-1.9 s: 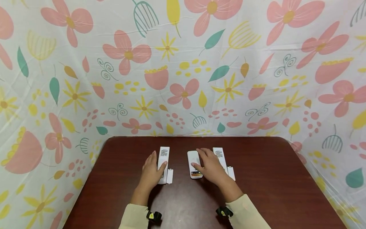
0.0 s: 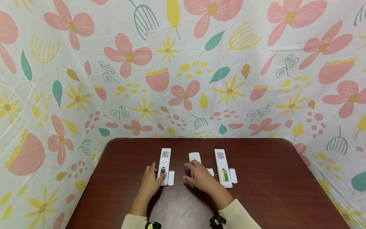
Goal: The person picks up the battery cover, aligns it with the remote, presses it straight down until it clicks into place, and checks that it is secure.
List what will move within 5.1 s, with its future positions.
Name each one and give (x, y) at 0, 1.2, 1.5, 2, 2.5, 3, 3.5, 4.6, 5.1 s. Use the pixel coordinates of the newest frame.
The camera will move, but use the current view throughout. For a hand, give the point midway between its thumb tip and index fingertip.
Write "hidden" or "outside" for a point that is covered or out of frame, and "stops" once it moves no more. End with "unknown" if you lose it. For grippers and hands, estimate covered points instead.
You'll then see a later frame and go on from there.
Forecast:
right hand: (190, 171) (180, 176) (179, 176) (178, 175) (177, 176) (176, 177) (176, 177) (177, 174) (179, 173)

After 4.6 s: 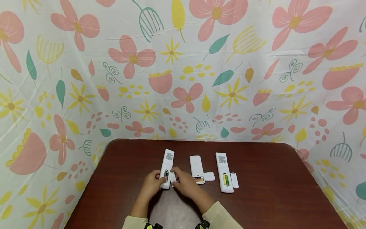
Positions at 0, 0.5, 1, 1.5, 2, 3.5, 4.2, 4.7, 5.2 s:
long white remote control: (167, 168) (167, 168) (170, 167) (177, 165) (181, 163) (189, 160) stops
long white battery cover: (173, 178) (175, 178) (179, 174) (185, 168) (188, 166) (190, 168) stops
left hand: (171, 176) (171, 176) (174, 174) (181, 173) (186, 171) (192, 171) stops
right hand: (177, 177) (179, 176) (183, 172) (189, 165) (193, 163) (196, 161) (195, 164) stops

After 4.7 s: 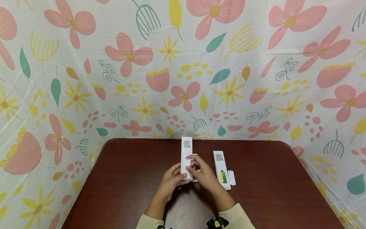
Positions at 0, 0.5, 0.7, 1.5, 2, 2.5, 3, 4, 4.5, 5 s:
right hand: (192, 163) (192, 164) (192, 164) (197, 158) (196, 157) (195, 158) stops

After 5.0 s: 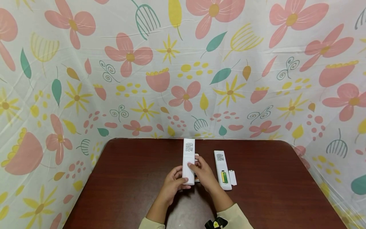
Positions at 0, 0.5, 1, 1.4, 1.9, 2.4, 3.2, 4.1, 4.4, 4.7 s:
long white remote control: (189, 161) (188, 160) (187, 160) (185, 160) (184, 160) (181, 161) (176, 163) (173, 164) stops
long white battery cover: (189, 172) (188, 170) (187, 170) (186, 170) (184, 170) (181, 171) (176, 172) (172, 173) stops
left hand: (192, 173) (192, 171) (191, 172) (190, 171) (188, 170) (185, 172) (179, 170) (176, 171) stops
right hand: (195, 160) (197, 158) (196, 160) (196, 161) (193, 161) (191, 163) (187, 166) (183, 169) (181, 171) (180, 171)

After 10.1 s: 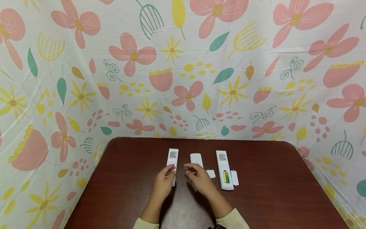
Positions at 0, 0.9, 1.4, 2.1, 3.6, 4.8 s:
left hand: (180, 169) (187, 170) (189, 171) (192, 173) (198, 173) (197, 174)
right hand: (191, 169) (204, 166) (210, 168) (212, 173) (211, 174) (209, 174)

